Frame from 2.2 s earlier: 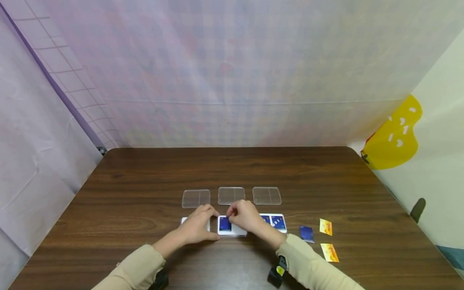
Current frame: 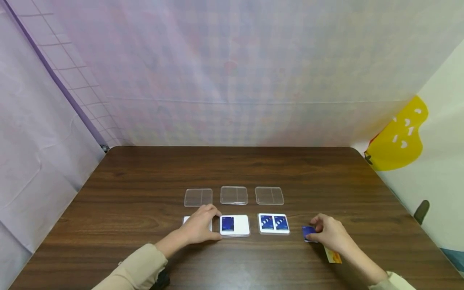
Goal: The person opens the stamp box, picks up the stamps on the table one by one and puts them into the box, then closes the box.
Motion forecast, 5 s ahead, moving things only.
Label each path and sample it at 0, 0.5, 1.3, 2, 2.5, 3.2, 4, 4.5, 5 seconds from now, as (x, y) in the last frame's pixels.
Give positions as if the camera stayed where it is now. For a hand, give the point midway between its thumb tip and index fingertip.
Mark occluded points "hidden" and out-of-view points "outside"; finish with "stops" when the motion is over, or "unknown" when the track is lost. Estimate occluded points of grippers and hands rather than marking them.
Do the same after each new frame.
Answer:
dark blue stamp: (309, 234) (310, 234) (311, 231) (302, 222) (273, 215) (242, 222) stops
right hand: (314, 228) (314, 229) (318, 223) (310, 212) (283, 207) (253, 213) (251, 215) (250, 215) (260, 207)

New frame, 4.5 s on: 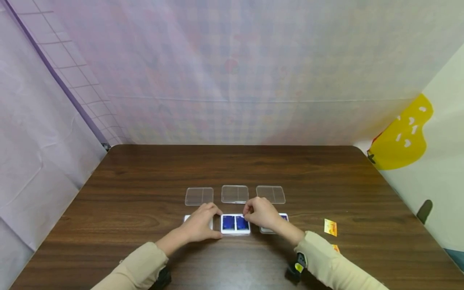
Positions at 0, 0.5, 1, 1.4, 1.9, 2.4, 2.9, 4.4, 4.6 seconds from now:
yellow and orange stamp: (331, 227) (331, 227) (331, 227) (330, 227) (330, 226) (330, 227) (330, 225) (293, 204) hidden
left hand: (229, 223) (221, 220) (197, 222) stops
right hand: (251, 214) (261, 206) (310, 202) (329, 218) (330, 223) (332, 224) (332, 220) (299, 196) unknown

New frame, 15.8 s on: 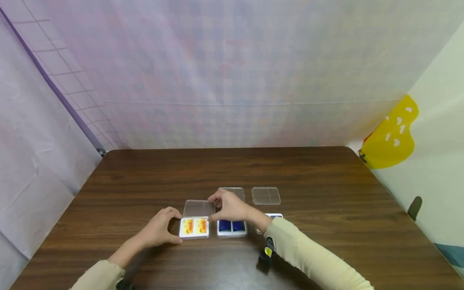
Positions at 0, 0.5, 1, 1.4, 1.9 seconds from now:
clear plastic lid: (199, 209) (197, 225) stops
right hand: (216, 209) (214, 223) (211, 226) (210, 226) (210, 221)

